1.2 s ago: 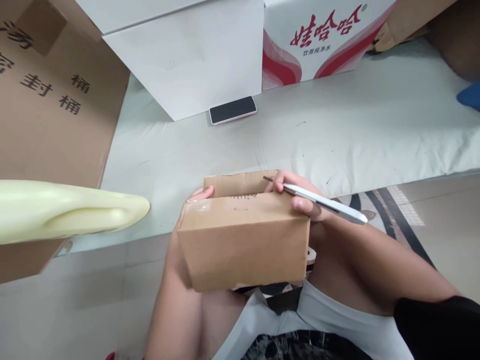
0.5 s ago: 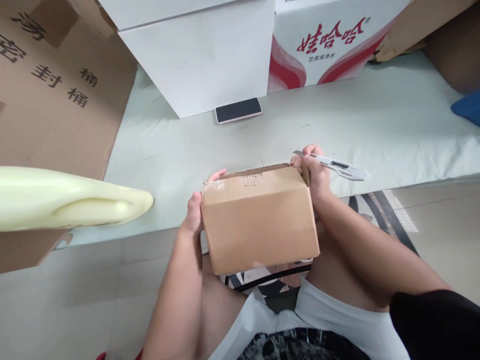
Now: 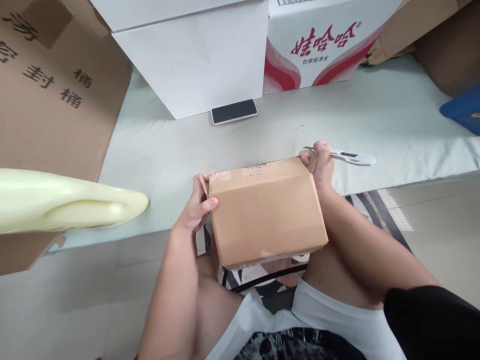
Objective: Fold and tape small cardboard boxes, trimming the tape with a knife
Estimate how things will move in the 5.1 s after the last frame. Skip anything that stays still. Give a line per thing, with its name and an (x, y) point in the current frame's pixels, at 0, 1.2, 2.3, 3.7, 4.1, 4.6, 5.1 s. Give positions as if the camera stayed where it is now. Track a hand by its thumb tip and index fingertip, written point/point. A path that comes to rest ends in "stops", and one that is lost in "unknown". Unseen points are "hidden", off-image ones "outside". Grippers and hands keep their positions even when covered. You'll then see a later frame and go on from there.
small brown cardboard box: (266, 213) (235, 180) (229, 164) (217, 208) hidden outside (315, 7)
white utility knife: (345, 156) (287, 178) (257, 210) (319, 164) outside outside (432, 83)
left hand: (215, 198)/(206, 184) (175, 176)/(185, 176) (172, 182)/(187, 174) unknown
right hand: (315, 139)/(316, 151) (274, 167)/(288, 156) (253, 204)/(261, 192) (278, 166)/(279, 166) (434, 142)/(446, 155) outside (391, 79)/(388, 81)

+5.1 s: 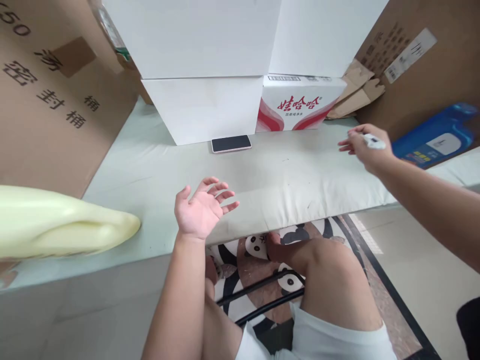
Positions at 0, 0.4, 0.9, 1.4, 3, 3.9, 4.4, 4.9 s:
small brown cardboard box: (139, 85) (139, 85) (139, 85) (139, 85) hidden (230, 201) (228, 204) (221, 208)
white utility knife: (371, 141) (242, 204) (222, 201) (198, 191) hidden (295, 206) (292, 204) (284, 206)
left hand: (189, 183)/(213, 183) (223, 207)/(226, 204) (217, 199)/(218, 198) (201, 193)/(193, 193) (141, 211)/(147, 216) (194, 194)/(201, 182) (196, 197)/(205, 189) (187, 198)/(198, 186)
right hand: (347, 135)/(345, 136) (239, 202)/(239, 191) (227, 211)/(219, 190) (229, 214)/(218, 197) unknown

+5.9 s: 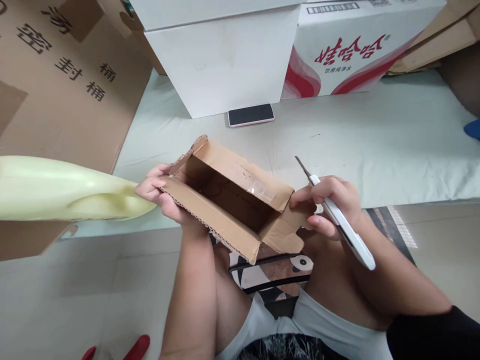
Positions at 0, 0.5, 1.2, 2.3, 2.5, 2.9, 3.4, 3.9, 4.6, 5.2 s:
small brown cardboard box: (227, 200) (227, 188) (233, 188) (237, 177) (236, 177) (222, 167) (259, 182) (269, 183) (265, 185) (264, 186)
white utility knife: (339, 218) (343, 208) hidden (317, 203) (320, 199) (307, 183) (321, 192) (375, 192) (336, 201) (321, 200)
left hand: (160, 192)/(162, 193) (148, 190)/(154, 192) (161, 192)/(160, 194) (207, 174)/(196, 155) (210, 173)/(213, 159) (167, 167)/(171, 155) (235, 185)/(232, 185) (245, 188)/(261, 170) (250, 195)/(266, 178) (249, 196)/(264, 179)
right hand: (306, 224)/(317, 210) (303, 208)/(324, 198) unknown

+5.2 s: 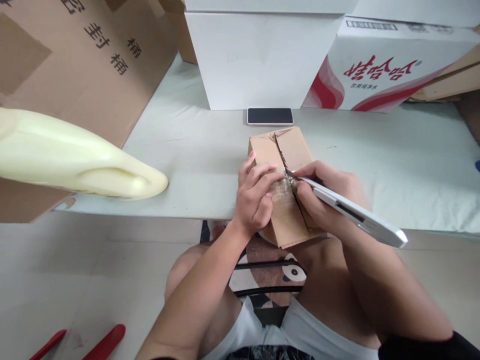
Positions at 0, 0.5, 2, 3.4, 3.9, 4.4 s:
small brown cardboard box: (285, 186) (284, 186) (253, 152) (254, 154) (262, 157) (257, 175)
white utility knife: (347, 209) (351, 215) (334, 181) (329, 177) (372, 179) (373, 181)
right hand: (301, 184)/(295, 184) (302, 187)/(297, 187) (311, 163)/(312, 166) (312, 156)/(328, 162) (329, 157)/(340, 165) (337, 153)/(344, 164)

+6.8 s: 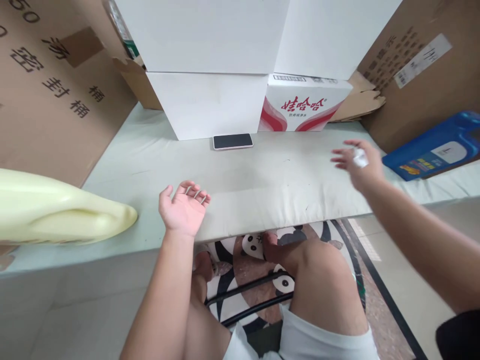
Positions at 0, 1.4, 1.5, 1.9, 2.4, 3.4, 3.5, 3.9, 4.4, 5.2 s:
small brown cardboard box: (143, 85) (143, 85) (150, 95) (156, 104) (233, 189) (226, 204) (225, 202) (230, 209) (222, 205) (226, 189)
white utility knife: (360, 157) (146, 119) (131, 102) (143, 108) (284, 211) (305, 211) (305, 217) (314, 210) (304, 214) (284, 203)
left hand: (171, 183)/(187, 186) (170, 192)/(177, 195) (170, 192)/(177, 195) (142, 207)/(153, 205) (144, 193)/(137, 184) (162, 173)/(162, 187) (164, 176)/(162, 182) (181, 185)/(178, 177) (186, 191)/(166, 169) unknown
right hand: (337, 151)/(342, 146) (138, 123)/(130, 101) (132, 115)/(126, 94) (136, 114)/(131, 99) (261, 193)/(283, 189) (282, 196)/(293, 191) (276, 204)/(284, 198) (288, 216)/(288, 203) (278, 212)/(285, 199) (260, 204)/(281, 192)

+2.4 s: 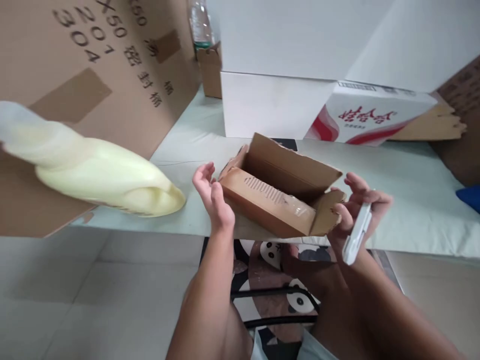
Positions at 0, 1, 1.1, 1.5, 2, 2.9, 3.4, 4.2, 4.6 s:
small brown cardboard box: (276, 192) (267, 204) (266, 202) (271, 210) (265, 204) (271, 190) (256, 201) (259, 174) (290, 191)
white utility knife: (358, 230) (386, 236) (385, 242) (409, 239) (389, 239) (351, 220) (377, 231) (335, 232) (377, 242)
left hand: (213, 181)/(206, 171) (228, 165)/(222, 178) (231, 168)/(224, 173) (238, 179)/(237, 171) (252, 186)/(236, 162) unknown
right hand: (331, 204)/(354, 205) (353, 212)/(368, 210) (346, 219)/(353, 215) (367, 237)/(366, 222) (352, 230)/(359, 216) (320, 214)/(347, 208) (342, 204)/(351, 201) (312, 218)/(326, 211) (342, 219)/(351, 213)

